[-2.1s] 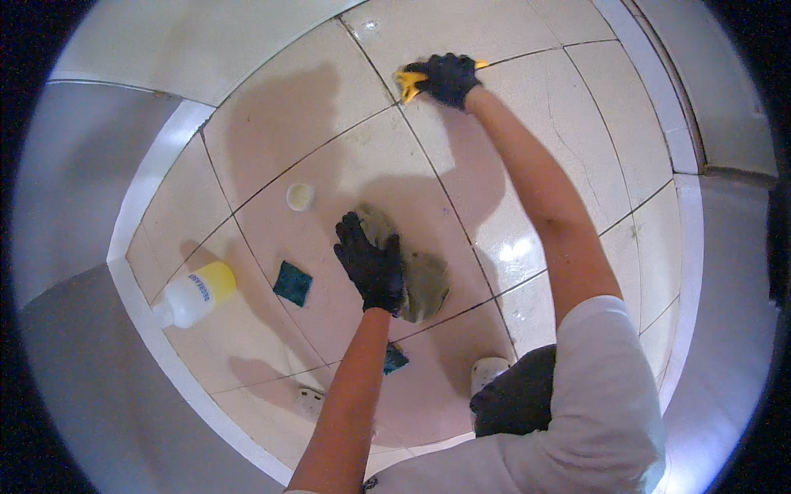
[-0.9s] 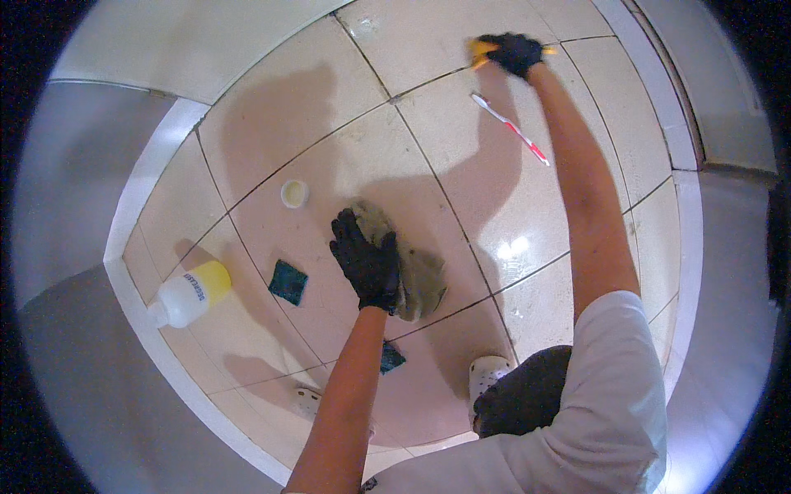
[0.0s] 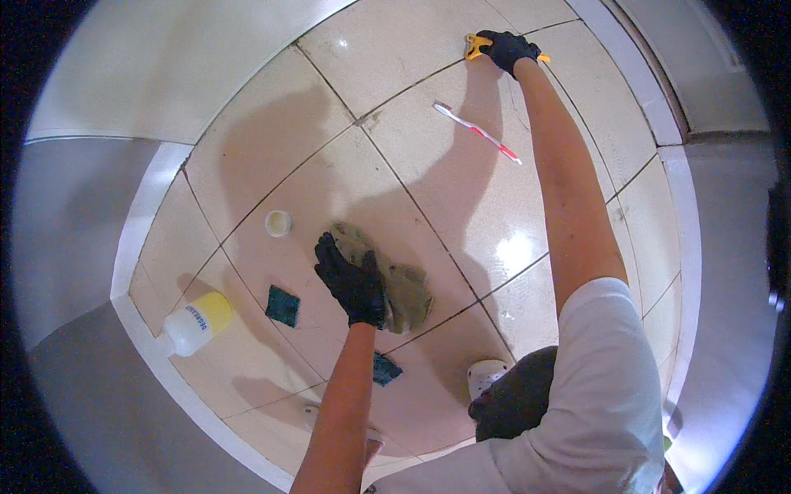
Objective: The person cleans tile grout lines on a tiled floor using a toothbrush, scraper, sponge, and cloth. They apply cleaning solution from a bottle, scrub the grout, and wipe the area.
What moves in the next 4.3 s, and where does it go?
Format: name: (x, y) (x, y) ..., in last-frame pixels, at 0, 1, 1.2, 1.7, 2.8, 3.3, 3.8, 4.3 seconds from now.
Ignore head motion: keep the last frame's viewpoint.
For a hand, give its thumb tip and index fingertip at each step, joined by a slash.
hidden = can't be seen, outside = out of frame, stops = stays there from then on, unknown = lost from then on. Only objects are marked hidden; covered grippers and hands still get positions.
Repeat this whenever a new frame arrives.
yellow grout scraper: (491, 48) (464, 68) (387, 103) (451, 57) (395, 94) (459, 140) (512, 142) (518, 145)
green cleaning cloth: (388, 282) (409, 251) (395, 253) (393, 250) (379, 246) (385, 273) (316, 216) (251, 122)
left hand: (364, 252)/(331, 237) (425, 220)/(379, 175) (413, 224)/(368, 180) (411, 223)/(364, 179) (397, 214)/(353, 172) (380, 253)/(365, 238) (250, 208)/(253, 192) (171, 70)/(201, 75)
right hand: (469, 47)/(468, 37) (423, 59)/(418, 69) (382, 82)/(376, 93) (443, 34)/(443, 46) (379, 78)/(374, 92) (446, 136)/(447, 137) (501, 131)/(497, 109) (511, 149)/(503, 116)

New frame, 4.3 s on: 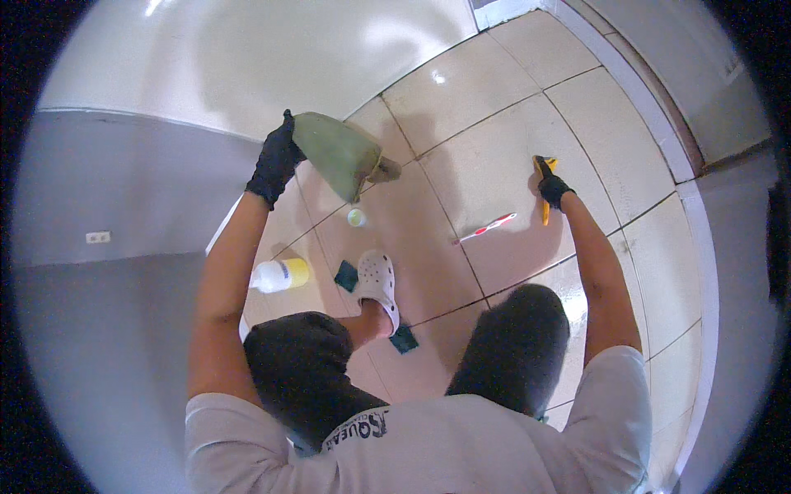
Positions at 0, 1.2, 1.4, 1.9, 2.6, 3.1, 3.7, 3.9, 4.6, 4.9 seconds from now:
yellow grout scraper: (546, 183) (459, 163) (486, 134) (525, 103) (519, 108) (455, 140) (487, 121) (458, 137) (458, 165) (544, 191)
green cleaning cloth: (341, 154) (412, 144) hidden hidden hidden hidden hidden hidden (422, 137) (519, 116)
left hand: (296, 117)/(313, 119) (418, 150)/(399, 130) unknown
right hand: (540, 187)/(535, 158) (450, 165)/(476, 163) (478, 138)/(502, 137) (518, 101)/(538, 108) (511, 108)/(529, 114) (440, 143)/(474, 146) (469, 125)/(498, 130) (445, 140)/(476, 142) (451, 171)/(479, 171) (534, 192)/(555, 195)

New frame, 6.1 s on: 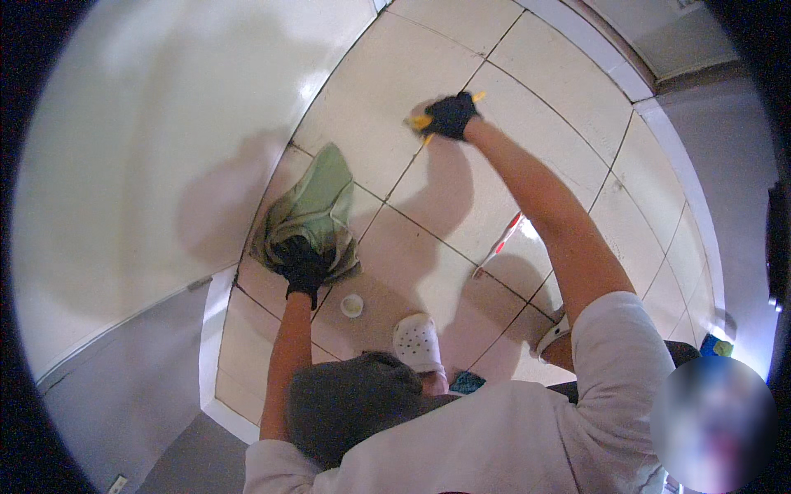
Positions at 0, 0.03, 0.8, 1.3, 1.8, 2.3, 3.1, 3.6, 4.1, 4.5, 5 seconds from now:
yellow grout scraper: (436, 121) (443, 114) (425, 131) (411, 155) (424, 134) (399, 167) (398, 172) (407, 146) (426, 119) (406, 139) (447, 112)
green cleaning cloth: (309, 220) (312, 218) (310, 220) (311, 217) (311, 219) (312, 221) (312, 220) (308, 221) (324, 217) (330, 217) (337, 211)
left hand: (331, 251)/(297, 235) (332, 251)/(297, 235) (333, 252)/(298, 237) (334, 250)/(298, 233) (330, 256)/(294, 236) (336, 251)/(299, 232) (327, 252)/(292, 233) (330, 260)/(303, 229) (347, 251)/(331, 215) (352, 247)/(337, 212) (363, 244)/(342, 212)
right hand: (416, 132)/(430, 121) (419, 128)/(434, 120) (410, 147)/(422, 138) (400, 167)/(411, 158) (409, 147)/(424, 142) (387, 180)/(399, 170) (386, 179)/(396, 170) (397, 162)/(403, 152) (413, 133)/(419, 127) (395, 153)/(400, 146) (432, 121)/(441, 116)

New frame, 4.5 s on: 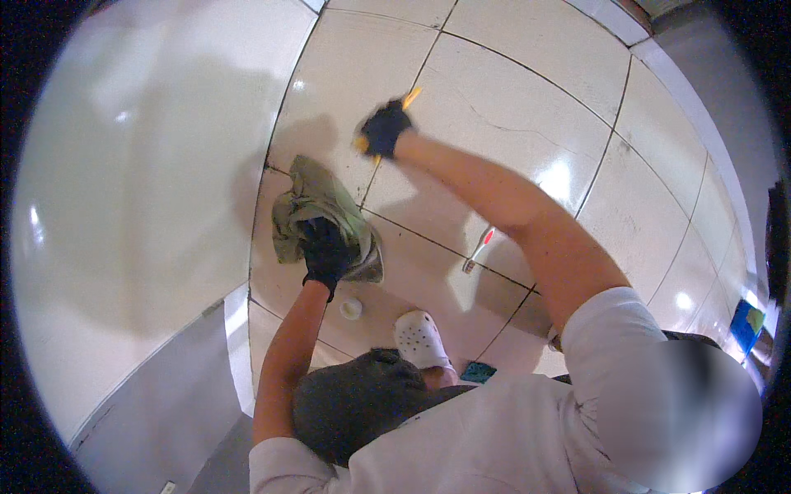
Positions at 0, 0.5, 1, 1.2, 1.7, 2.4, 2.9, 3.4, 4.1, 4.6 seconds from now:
yellow grout scraper: (379, 133) (415, 96) (448, 101) (440, 115) (432, 133) (409, 149) (412, 149) (441, 109) (438, 114) (435, 124)
left hand: (351, 248)/(329, 217) (362, 243)/(336, 215) (362, 237)/(337, 213) (365, 238)/(338, 213) (367, 237)/(336, 210) (365, 238)/(335, 212) (360, 232)/(335, 209) (365, 235)/(336, 211) stops
right hand: (370, 151)/(375, 141) (401, 109)/(411, 101) (427, 104)/(436, 106) (420, 122)/(427, 121) (413, 137)/(422, 134) (400, 163)/(414, 145) (403, 161)/(417, 145) (426, 115)/(433, 113) (420, 124)/(429, 122) (422, 127)/(430, 123)

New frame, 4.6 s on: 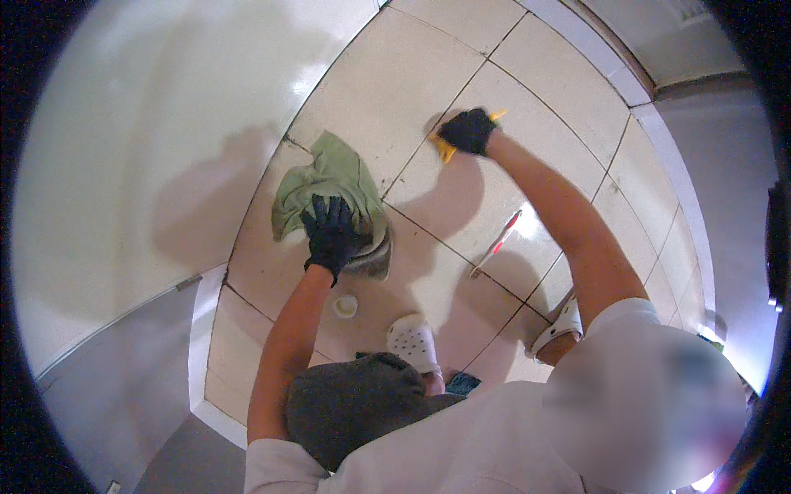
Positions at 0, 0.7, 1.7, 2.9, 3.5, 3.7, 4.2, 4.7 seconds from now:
yellow grout scraper: (457, 140) (431, 162) (433, 163) (546, 161) (492, 87) (486, 83) (488, 77) (492, 82)
green cleaning cloth: (332, 204) (328, 207) (323, 208) (480, 118) (329, 184) stops
left hand: (364, 238)/(341, 204) (356, 238)/(334, 208) (354, 248)/(324, 215) (508, 136)/(497, 104) (345, 209)/(313, 169) (347, 212)/(307, 171) (348, 213)/(312, 174) (349, 217)/(313, 178)
right hand: (446, 139)/(451, 137) (418, 164)/(425, 165) (414, 167)/(424, 164) (545, 148)/(543, 148) (481, 87)/(491, 85) (479, 82)/(486, 83) (478, 80)/(485, 84) (486, 81)/(489, 78)

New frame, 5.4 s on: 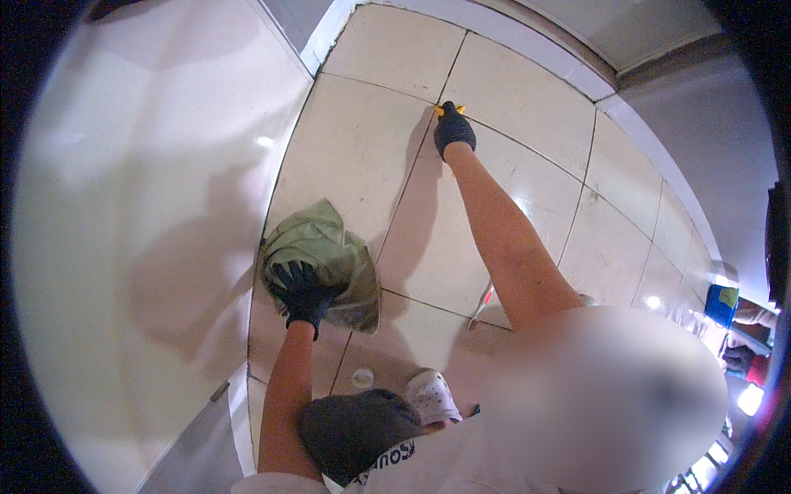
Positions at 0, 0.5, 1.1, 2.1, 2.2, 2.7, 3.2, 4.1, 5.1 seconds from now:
yellow grout scraper: (450, 115) (434, 161) (514, 191) (513, 179) (508, 179) (505, 174) (386, 206) (371, 237) (370, 253)
green cleaning cloth: (320, 263) (319, 264) (410, 123) (326, 260) (287, 301) (402, 216) (331, 321) stops
left hand: (339, 291)/(300, 261) (354, 295)/(320, 265) (422, 135)/(393, 114) (326, 263)/(296, 264) (292, 307)/(268, 322) (436, 223)/(403, 207) (349, 314)/(318, 333) stops
right hand: (440, 119)/(443, 110) (429, 170)/(427, 161) (511, 193)/(509, 174) (508, 179)/(503, 157) (504, 181)/(497, 160) (499, 176)/(499, 153) (384, 225)/(371, 213) (371, 260)/(370, 247) (370, 272)/(371, 259)

